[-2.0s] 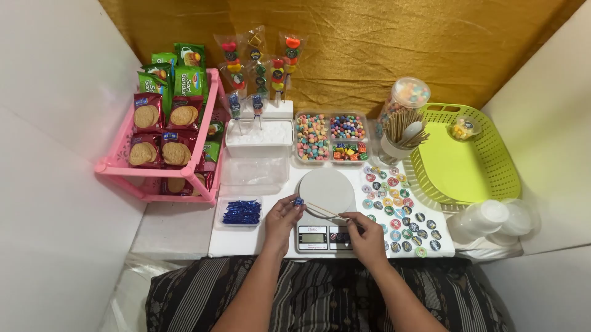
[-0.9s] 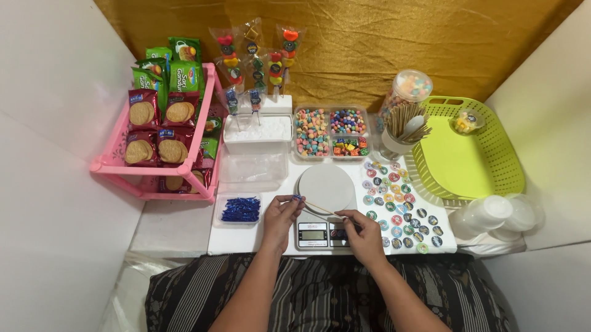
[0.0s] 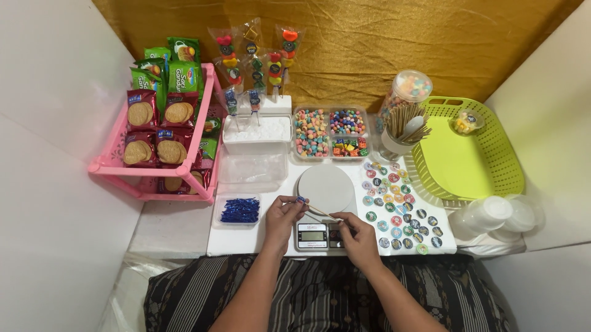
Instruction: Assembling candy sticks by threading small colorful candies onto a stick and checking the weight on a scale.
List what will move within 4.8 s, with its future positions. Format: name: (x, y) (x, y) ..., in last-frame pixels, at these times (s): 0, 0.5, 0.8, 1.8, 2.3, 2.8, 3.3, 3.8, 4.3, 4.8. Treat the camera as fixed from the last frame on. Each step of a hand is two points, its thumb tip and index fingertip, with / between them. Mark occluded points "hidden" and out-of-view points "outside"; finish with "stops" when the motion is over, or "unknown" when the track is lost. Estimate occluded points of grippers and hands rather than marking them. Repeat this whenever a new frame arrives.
left hand: (301, 202)/(298, 199) (293, 198)/(287, 194) (294, 198)/(288, 191) (298, 201)/(295, 195) (299, 201)/(296, 197) (301, 202)/(298, 198) (301, 203)/(298, 200) stops

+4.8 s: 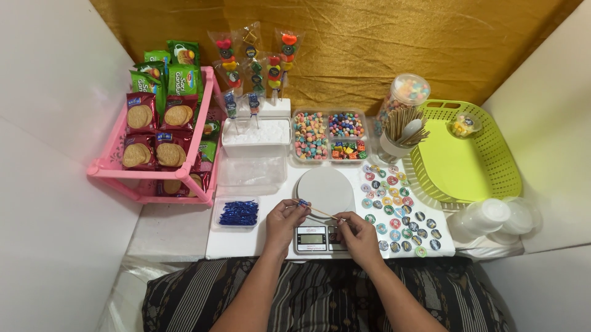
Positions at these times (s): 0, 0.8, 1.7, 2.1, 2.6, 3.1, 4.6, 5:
left hand: (304, 207)/(301, 203) (306, 206)/(302, 203) (306, 208)/(304, 203) (306, 207)/(306, 205) (303, 205)/(306, 204) (290, 202)/(295, 200) (308, 209)/(308, 206) (305, 205)/(305, 204)

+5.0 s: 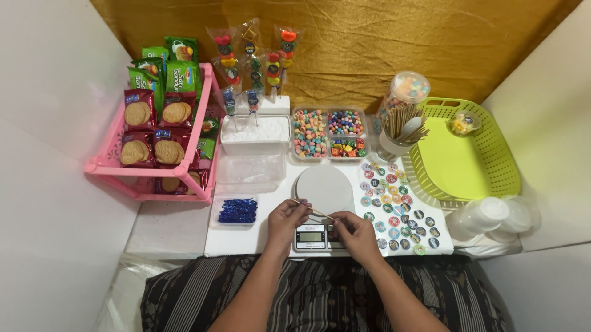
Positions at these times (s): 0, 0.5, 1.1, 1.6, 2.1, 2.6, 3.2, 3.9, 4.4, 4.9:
pair of thin wooden sticks: (315, 210) (315, 212) (315, 210) (316, 211) (316, 211) (317, 211) (319, 211) (322, 208) (329, 213) hidden
left hand: (305, 204)/(305, 203) (305, 204)/(305, 205) (306, 204)/(305, 204) (307, 204)/(307, 205) (308, 205)/(307, 205) (308, 205)/(307, 205) (297, 201)/(303, 198) (307, 181)/(312, 175) (348, 157)/(352, 146) (354, 142)/(353, 137)

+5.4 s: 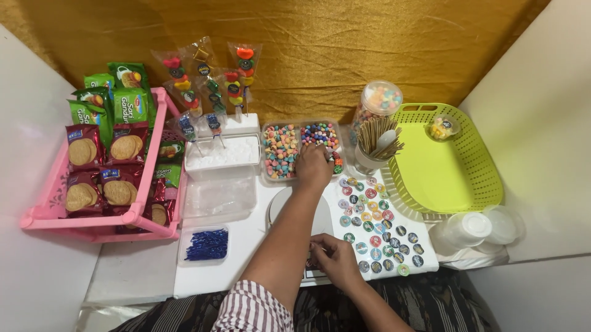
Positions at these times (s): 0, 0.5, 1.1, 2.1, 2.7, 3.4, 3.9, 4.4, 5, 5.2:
green dice-shaped candy: hidden hidden (305, 174) (267, 231) (265, 228) (263, 226) (266, 228) stops
left hand: (328, 164)/(326, 161) (324, 162)/(328, 155) (305, 181)/(305, 173) (270, 242)/(263, 224) (268, 237)/(262, 221) (266, 234)/(260, 218) (268, 235)/(263, 219) (270, 236)/(266, 220) stops

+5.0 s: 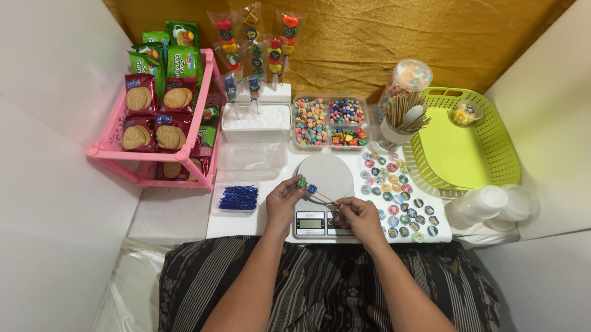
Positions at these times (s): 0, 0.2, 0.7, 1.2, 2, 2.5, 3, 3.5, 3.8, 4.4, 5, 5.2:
left hand: (303, 191)/(300, 177) (303, 191)/(300, 177) (304, 191)/(297, 174) (300, 188)/(293, 176) (303, 188)/(296, 177) (304, 189)/(297, 177) (304, 187)/(303, 180) (303, 187)/(303, 185) (304, 187)/(304, 185) (304, 187)/(304, 185) (308, 189)/(308, 185) (310, 191)/(309, 188)

